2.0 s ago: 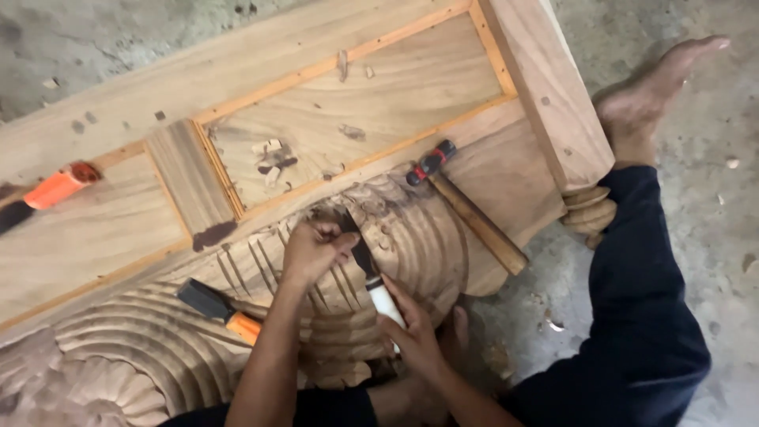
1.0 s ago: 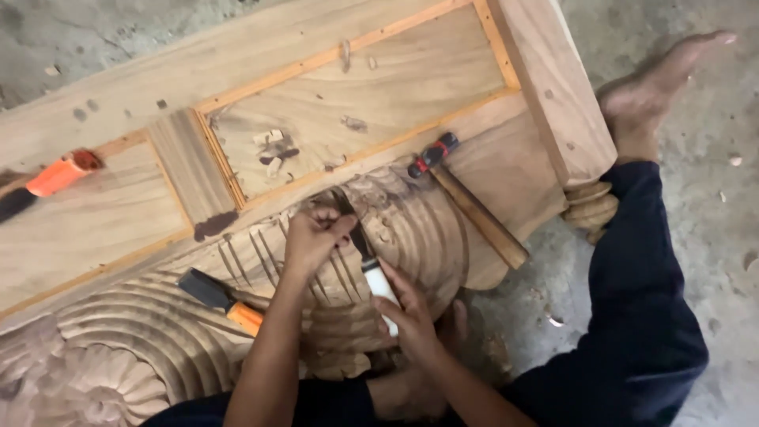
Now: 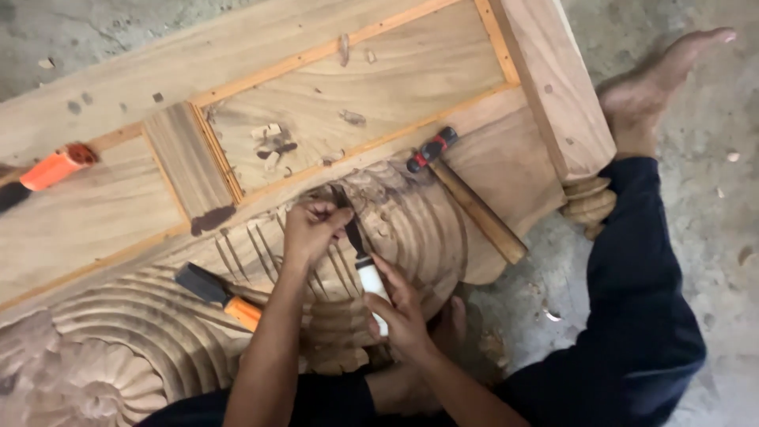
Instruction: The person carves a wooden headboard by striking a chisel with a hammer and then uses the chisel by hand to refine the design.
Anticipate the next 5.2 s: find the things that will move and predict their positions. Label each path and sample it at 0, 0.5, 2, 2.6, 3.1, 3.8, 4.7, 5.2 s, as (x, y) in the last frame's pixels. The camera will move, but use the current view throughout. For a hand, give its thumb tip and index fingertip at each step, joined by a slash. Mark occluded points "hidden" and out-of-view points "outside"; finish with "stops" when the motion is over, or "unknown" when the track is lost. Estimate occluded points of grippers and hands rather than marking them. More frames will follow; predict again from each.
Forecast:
white-handled chisel: (363, 259) (389, 247) (358, 262) (371, 273) (376, 275) (377, 270) (382, 273) (363, 279)
left hand: (349, 212)/(347, 220) (341, 224)/(342, 232) (340, 216)/(340, 220) (357, 240)/(378, 246) (363, 240)/(379, 243) (364, 235)/(383, 240) (368, 241)/(363, 249) (355, 245)/(354, 250)
right hand: (365, 298)/(371, 257) (390, 290)/(402, 256) (362, 300)/(372, 257) (368, 300)/(377, 264) (373, 303)/(379, 267) (372, 298)/(379, 260) (385, 305)/(391, 270) (371, 312)/(377, 275)

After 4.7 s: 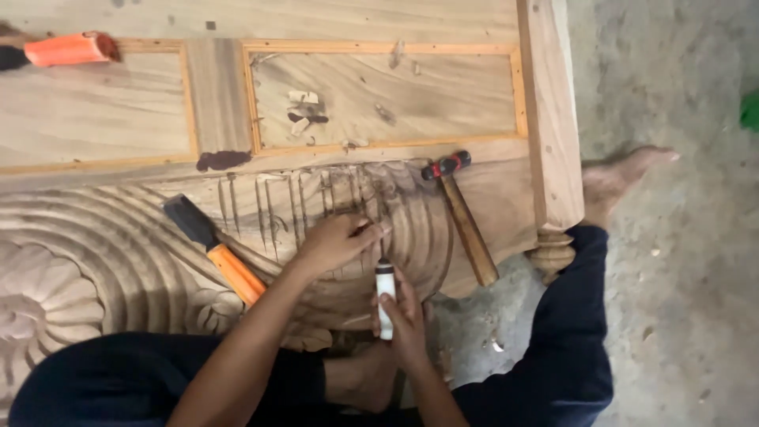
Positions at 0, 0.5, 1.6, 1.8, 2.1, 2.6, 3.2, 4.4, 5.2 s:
white-handled chisel: (384, 264) (366, 266) (368, 268) (366, 256) (373, 265) (374, 256) (372, 245) (360, 233) (366, 270)
left hand: (382, 231)/(368, 239) (368, 232)/(362, 237) (367, 230)/(359, 237) (364, 217)/(361, 227) (383, 238)/(373, 240) (386, 225)/(368, 236) (384, 211)/(372, 227) (373, 197)/(352, 220) (369, 238)/(351, 248)
right hand: (383, 294)/(389, 265) (367, 298)/(379, 265) (367, 297)/(375, 265) (365, 287)/(375, 254) (375, 296)/(378, 267) (386, 280)/(379, 252) (385, 268)/(374, 248) (383, 293)/(401, 251) (364, 302)/(373, 265)

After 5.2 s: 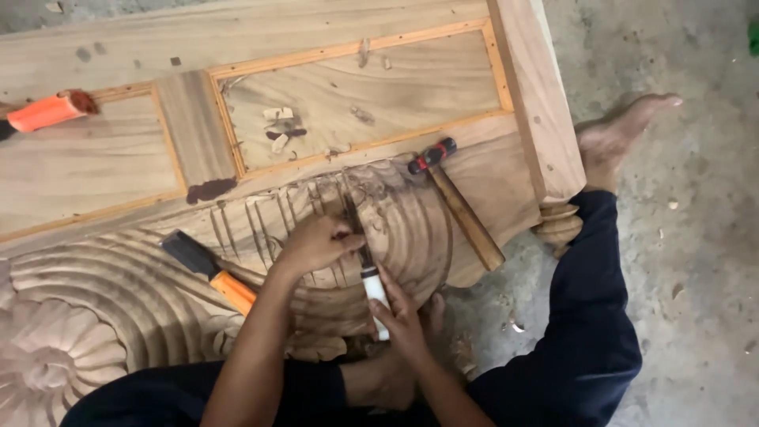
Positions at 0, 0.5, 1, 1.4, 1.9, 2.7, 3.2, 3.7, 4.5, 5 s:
white-handled chisel: (369, 270) (366, 268) (367, 262) (365, 259) (439, 258) (374, 329) (374, 325) (375, 324) (363, 292) (369, 311)
left hand: (365, 240)/(350, 252) (357, 235)/(354, 239) (358, 229)/(358, 235) (356, 226)/(356, 230) (349, 216)/(352, 201) (366, 289)/(358, 293) (363, 281)/(353, 289) (364, 277)/(353, 285) (353, 252)/(351, 259) (360, 267)/(355, 273)
right hand: (372, 302)/(378, 264) (370, 297)/(376, 264) (369, 292)/(377, 258) (366, 289)/(375, 256) (432, 293)/(436, 269) (380, 358)/(378, 323) (384, 353)/(378, 319) (382, 349)/(376, 318) (371, 323)/(371, 290) (373, 342)/(376, 308)

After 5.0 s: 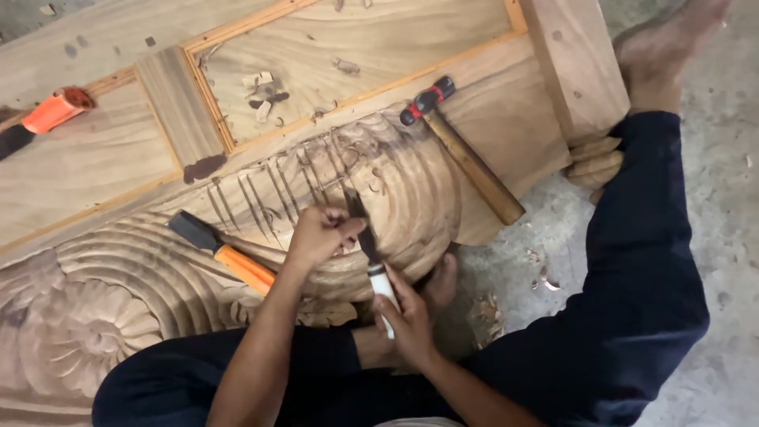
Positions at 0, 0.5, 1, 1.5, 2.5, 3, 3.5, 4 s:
white-handled chisel: (375, 267) (373, 270) (365, 257) (376, 273) (418, 221) (408, 278) (398, 281) (396, 278)
left hand: (362, 223)/(359, 229) (360, 226)/(357, 231) (351, 210)/(348, 220) (363, 231)/(357, 235) (339, 197)/(348, 175) (380, 251)/(376, 259) (374, 235)/(364, 247) (371, 231)/(364, 238)
right hand: (378, 299)/(385, 264) (373, 301)/(383, 267) (365, 288)/(374, 253) (380, 305)/(387, 271) (413, 252)/(416, 233) (423, 300)/(411, 280) (422, 297)/(406, 280) (416, 296)/(400, 273)

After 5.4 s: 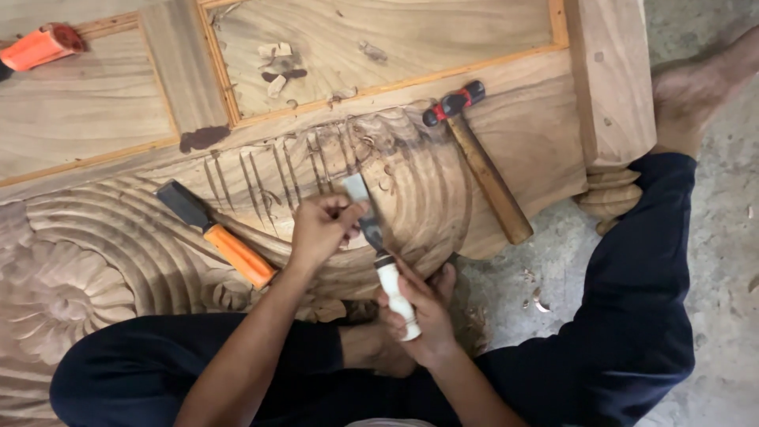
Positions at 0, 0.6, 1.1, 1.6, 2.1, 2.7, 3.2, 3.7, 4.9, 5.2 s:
white-handled chisel: (383, 259) (402, 285) (431, 265) (394, 279) (400, 262) (401, 275) (404, 266) (395, 250) (402, 269) (401, 259)
left hand: (364, 206)/(360, 220) (382, 232)/(375, 238) (354, 210)/(374, 209) (382, 248)/(404, 252) (388, 233)/(409, 237) (393, 241)/(417, 257) (397, 235)/(419, 244) (386, 217)/(410, 231) (392, 231)/(410, 246) (387, 225)/(400, 220)
right hand: (404, 279)/(390, 252) (428, 302)/(417, 321) (437, 304)/(439, 257) (392, 316)/(407, 271) (394, 303)/(412, 259) (390, 314)/(411, 265) (390, 309)/(412, 262) (384, 290)/(404, 242) (390, 311)/(410, 263) (387, 299)/(408, 251)

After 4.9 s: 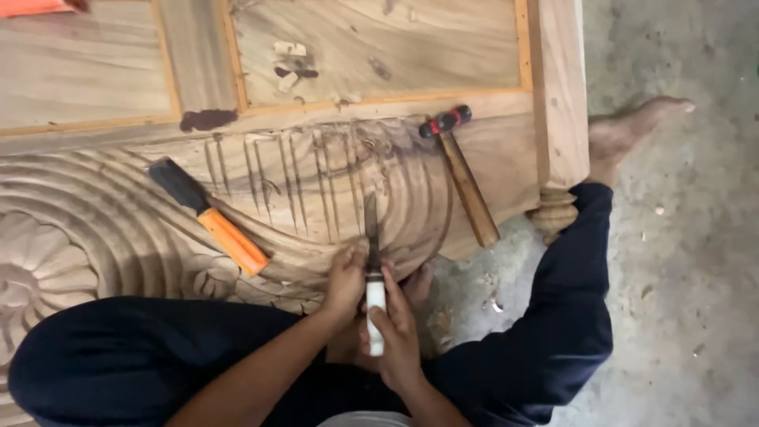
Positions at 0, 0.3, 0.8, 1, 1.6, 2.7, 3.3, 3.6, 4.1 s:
white-handled chisel: (375, 275) (376, 266) (372, 255) (371, 230) (385, 289) (487, 330) (444, 333) (390, 319) (388, 308)
left hand: (363, 241)/(378, 257) (361, 235)/(371, 233) (359, 220)/(373, 223) (353, 203)/(360, 197) (377, 249)/(372, 250) (396, 329)/(392, 288) (388, 351)/(389, 315) (375, 285)/(381, 289) (377, 272)/(390, 279)
right hand: (371, 310)/(385, 269) (372, 297)/(388, 258) (368, 287)/(382, 247) (367, 265)/(380, 224) (405, 312)/(387, 289) (478, 362)/(480, 332) (433, 362)/(435, 335) (398, 363)/(401, 324) (391, 350)/(399, 309)

